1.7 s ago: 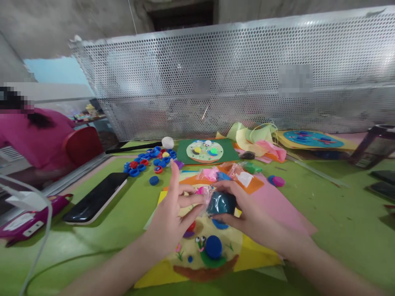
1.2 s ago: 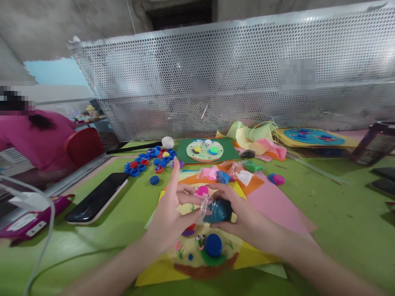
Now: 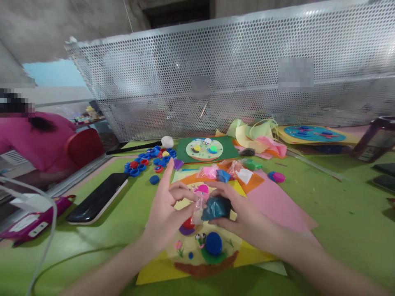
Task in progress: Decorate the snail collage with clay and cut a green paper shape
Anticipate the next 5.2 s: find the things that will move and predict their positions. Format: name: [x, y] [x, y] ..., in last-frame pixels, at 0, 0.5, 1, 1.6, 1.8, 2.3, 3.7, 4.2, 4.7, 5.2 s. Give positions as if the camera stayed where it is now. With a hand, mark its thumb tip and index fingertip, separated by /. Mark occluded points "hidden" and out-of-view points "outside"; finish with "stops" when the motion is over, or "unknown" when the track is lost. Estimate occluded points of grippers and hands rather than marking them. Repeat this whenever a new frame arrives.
left hand: [199, 196]/[168, 161] [198, 194]/[173, 157] [188, 182]/[165, 158] [199, 198]/[177, 157] [200, 198]/[176, 160] [191, 185]/[170, 155] [190, 186]/[181, 162] [195, 193]/[185, 163] [197, 201]/[192, 165] [198, 204]/[190, 169]
right hand: [213, 219]/[206, 189] [214, 213]/[211, 183] [213, 211]/[211, 182] [211, 218]/[209, 187] [211, 219]/[208, 187] [213, 211]/[213, 182] [213, 213]/[212, 184] [212, 214]/[211, 185] [212, 215]/[210, 184] [211, 220]/[210, 190]

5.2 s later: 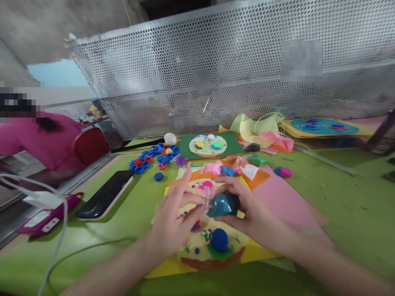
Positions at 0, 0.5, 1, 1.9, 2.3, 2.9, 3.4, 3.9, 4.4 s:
bag of teal clay: [223, 205] [229, 186] [230, 184] [233, 180] [231, 182] [226, 197] [224, 204] [223, 207] [225, 193]
left hand: [204, 201]/[195, 165] [192, 181]/[181, 154] [199, 192]/[202, 173] [198, 188]/[202, 183] [200, 190]/[203, 183] [201, 193]/[191, 159] [207, 199]/[198, 163] [204, 201]/[186, 165] [186, 171]/[178, 156]
right hand: [217, 216]/[215, 186] [225, 194]/[227, 173] [226, 192]/[228, 171] [228, 186]/[230, 167] [225, 190]/[227, 170] [219, 207]/[217, 180] [219, 216]/[214, 189] [218, 218]/[213, 188] [220, 202]/[221, 178]

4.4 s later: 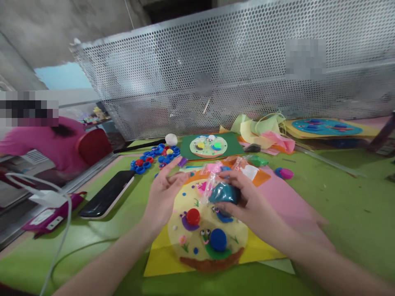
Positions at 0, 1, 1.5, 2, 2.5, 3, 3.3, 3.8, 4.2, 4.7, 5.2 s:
bag of teal clay: [223, 193] [227, 188] [228, 187] [231, 182] [235, 174] [238, 173] [239, 173] [239, 172] [241, 170] stops
left hand: [185, 171]/[177, 156] [198, 192]/[194, 187] [192, 179]/[197, 180] [197, 188]/[194, 172] [197, 184]/[199, 186] [204, 199]/[206, 201] [206, 203]/[208, 207] [205, 207]/[218, 200] [201, 212]/[221, 196] [203, 208]/[217, 194] [198, 213]/[219, 194]
right hand: [218, 202]/[220, 178] [221, 196]/[223, 173] [221, 194]/[224, 173] [224, 189]/[228, 169] [228, 179]/[232, 163] [231, 177]/[234, 164] [233, 176]/[235, 163] [234, 177]/[237, 162] stops

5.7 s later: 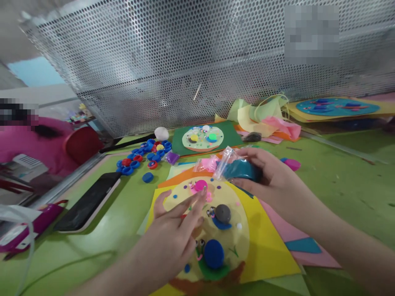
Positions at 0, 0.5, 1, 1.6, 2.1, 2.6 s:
bag of teal clay: [240, 169] [236, 177] [224, 205] [226, 228] [230, 252] [222, 253]
left hand: [185, 228]/[209, 194] [183, 208]/[188, 177] [191, 209]/[194, 184] [204, 221]/[200, 239] [209, 238]/[202, 248] [210, 237]/[201, 254]
right hand: [233, 177]/[234, 157] [228, 185]/[227, 167] [222, 214]/[210, 191] [219, 202]/[221, 211] [219, 221]/[219, 237] [212, 236]/[221, 255]

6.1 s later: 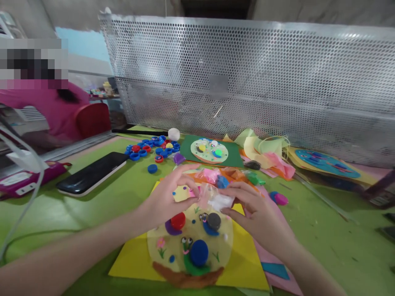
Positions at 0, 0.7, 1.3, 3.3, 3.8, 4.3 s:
bag of white clay: [219, 201] [225, 240] [242, 204] [233, 194] stops
pink and blue clay lump: [279, 198] [279, 198] [279, 198] hidden [253, 194] [253, 194]
left hand: [198, 196]/[200, 168] [206, 229]/[196, 238] [206, 214]/[212, 211] [207, 238]/[209, 249] [207, 242]/[208, 254] [206, 238]/[209, 240]
right hand: [223, 208]/[217, 195] [220, 219]/[216, 221] [239, 185]/[238, 193] unknown

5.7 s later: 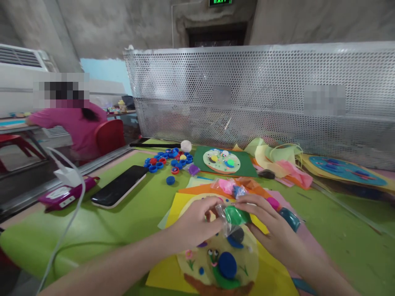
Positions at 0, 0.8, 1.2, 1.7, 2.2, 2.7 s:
bag of green clay: [235, 216] [240, 214] [244, 220] [255, 206] [269, 193] [273, 202]
left hand: [221, 217]/[227, 218] [226, 209]/[206, 168] [224, 209]/[207, 169] [216, 188]/[200, 162] [216, 192]/[204, 166] [219, 193]/[209, 168]
right hand: [250, 220]/[235, 209] [247, 222]/[234, 209] [238, 233]/[230, 207] [248, 214]/[240, 194] [261, 195]/[256, 179] [265, 202]/[263, 193]

